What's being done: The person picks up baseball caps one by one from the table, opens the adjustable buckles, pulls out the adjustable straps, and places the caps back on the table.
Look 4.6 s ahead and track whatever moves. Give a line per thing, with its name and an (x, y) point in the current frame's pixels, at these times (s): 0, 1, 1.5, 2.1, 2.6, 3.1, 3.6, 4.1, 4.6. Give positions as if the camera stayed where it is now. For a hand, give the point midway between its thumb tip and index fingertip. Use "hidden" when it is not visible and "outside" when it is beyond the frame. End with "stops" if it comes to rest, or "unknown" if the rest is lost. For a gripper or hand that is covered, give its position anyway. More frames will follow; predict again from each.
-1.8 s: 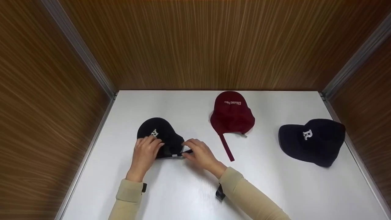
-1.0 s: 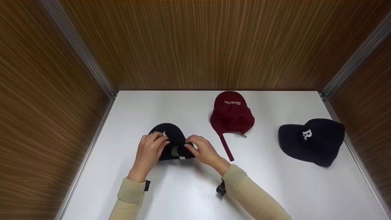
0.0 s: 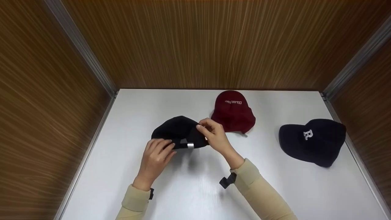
black baseball cap with white R: (180, 130) (185, 123) (188, 121) (193, 149) (196, 157) (196, 158) stops
left hand: (179, 145) (178, 130) (181, 121) (186, 123) (191, 128) (193, 131) (194, 134) (196, 137) (201, 128)
right hand: (201, 126) (214, 122) (214, 126) (219, 132) (222, 137) (223, 133) (217, 133) (217, 131) (212, 129)

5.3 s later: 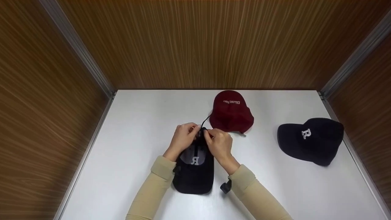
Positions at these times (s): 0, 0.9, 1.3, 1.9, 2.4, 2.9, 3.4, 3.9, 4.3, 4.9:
left hand: (204, 127) (196, 122) (198, 124) (202, 130) (201, 137) (198, 137) (193, 136) (187, 134) stops
right hand: (209, 130) (211, 131) (208, 129) (208, 132) (210, 134) (214, 132) (217, 129) stops

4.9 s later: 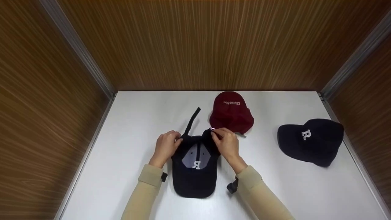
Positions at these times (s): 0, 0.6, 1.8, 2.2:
left hand: (185, 137) (182, 130) (182, 129) (180, 127)
right hand: (216, 129) (219, 138) (223, 155) (223, 155)

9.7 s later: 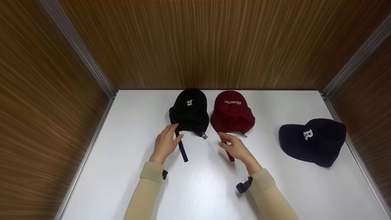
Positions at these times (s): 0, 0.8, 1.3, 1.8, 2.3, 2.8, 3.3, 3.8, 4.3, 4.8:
navy baseball cap with white R: (314, 142) (314, 142) (314, 142) (314, 142) (313, 142) (307, 143) (305, 143) (293, 145) (277, 149) (268, 152)
left hand: (184, 127) (193, 140) (204, 146) (216, 148) (223, 151) (226, 152) (231, 153) (240, 153) (246, 154) (254, 154)
right hand: (222, 137) (258, 139) (292, 131) (324, 128) (333, 133) (330, 141) (323, 144) (303, 147) (281, 148) (269, 149)

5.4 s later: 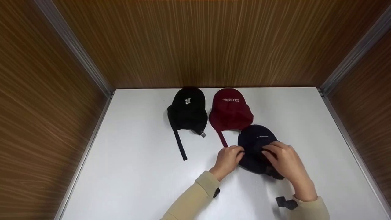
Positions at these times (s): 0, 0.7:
left hand: (247, 150) (236, 144)
right hand: (267, 149) (272, 157)

